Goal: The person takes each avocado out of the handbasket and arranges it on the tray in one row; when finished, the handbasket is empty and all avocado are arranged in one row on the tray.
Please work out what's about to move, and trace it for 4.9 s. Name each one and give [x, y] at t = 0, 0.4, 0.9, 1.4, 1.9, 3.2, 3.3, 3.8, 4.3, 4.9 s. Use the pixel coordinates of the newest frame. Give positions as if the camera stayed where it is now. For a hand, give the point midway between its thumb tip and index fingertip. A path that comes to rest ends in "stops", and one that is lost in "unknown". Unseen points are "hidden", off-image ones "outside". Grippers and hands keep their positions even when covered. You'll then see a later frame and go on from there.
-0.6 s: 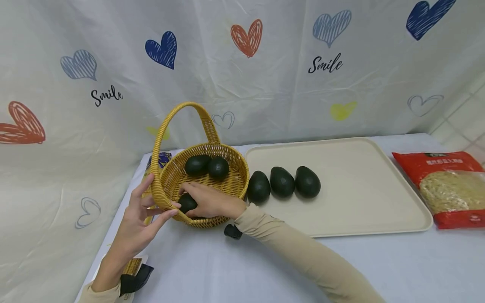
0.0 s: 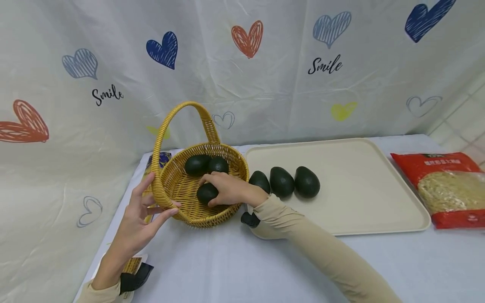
dark green avocado: [208, 194] [211, 197] [205, 189] [205, 198] [206, 202] [199, 202] [200, 200] [226, 176] [308, 162] [340, 172]
right hand: [209, 197] [217, 199] [209, 189] [204, 197] [200, 202] [202, 204] [202, 204] [228, 177] [309, 162] [345, 168]

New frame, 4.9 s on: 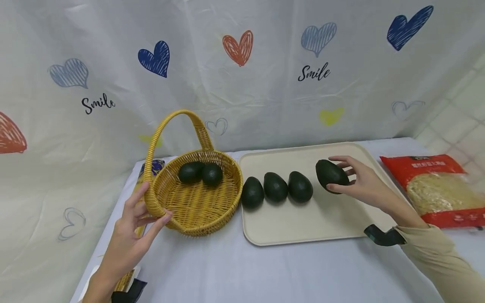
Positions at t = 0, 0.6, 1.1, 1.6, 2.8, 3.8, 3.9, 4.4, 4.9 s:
dark green avocado: [332, 176] [328, 184] [329, 184] [326, 184] [324, 187] hidden hidden [325, 187] [325, 187]
right hand: [336, 172] [331, 181] [335, 179] [330, 181] [334, 183] [250, 161] [238, 162] [213, 168] [212, 177]

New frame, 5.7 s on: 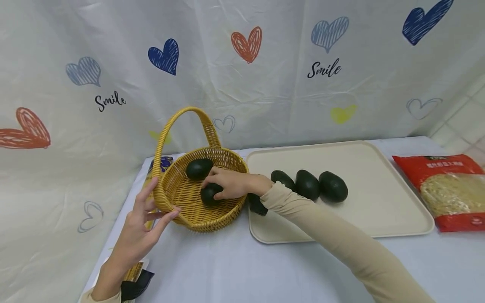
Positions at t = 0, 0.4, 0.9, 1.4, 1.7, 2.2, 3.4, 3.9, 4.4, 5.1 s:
dark green avocado: [211, 194] [209, 202] [209, 204] [211, 207] [213, 207] [211, 208] [301, 172] [368, 178] [367, 182] [361, 184]
right hand: [213, 194] [209, 201] [212, 210] [208, 208] [207, 207] [208, 213] [302, 173] [372, 172] [369, 175] [364, 177]

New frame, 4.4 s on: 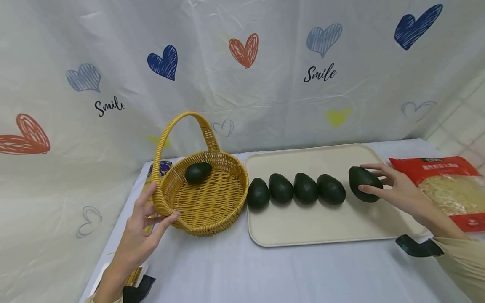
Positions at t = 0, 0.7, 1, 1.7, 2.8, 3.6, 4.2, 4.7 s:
dark green avocado: [365, 184] [359, 186] [357, 186] [355, 186] [361, 187] [361, 185] [357, 186] [356, 187]
right hand: [367, 177] [362, 179] [361, 185] [358, 187] [338, 159] [354, 169] [360, 182] [360, 182]

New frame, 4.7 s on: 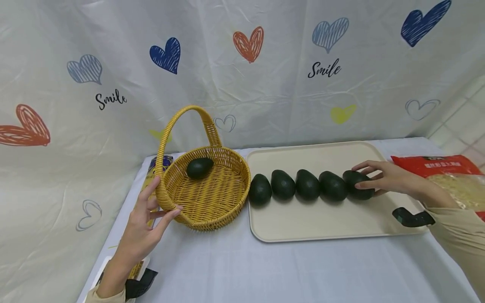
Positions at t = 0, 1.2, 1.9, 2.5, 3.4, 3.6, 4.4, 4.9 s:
dark green avocado: [199, 167] [199, 167] [198, 167] [196, 167] [203, 184] [202, 185] [195, 201] [199, 191]
right hand: [362, 179] [264, 152] [205, 161] [195, 166] [200, 184] [200, 187] [194, 203] [200, 196]

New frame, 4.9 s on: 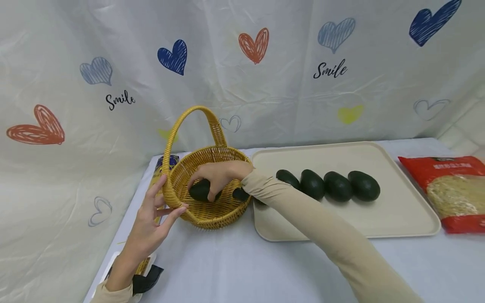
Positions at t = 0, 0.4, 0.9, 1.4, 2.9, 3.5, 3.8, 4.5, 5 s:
dark green avocado: [204, 190] [249, 178] [351, 168] [411, 174] [390, 181] [391, 180] [391, 180] [403, 181] [399, 177]
right hand: [205, 195] [249, 184] [351, 171] [413, 173] [398, 172] [400, 174] [402, 171] [408, 170] [402, 176]

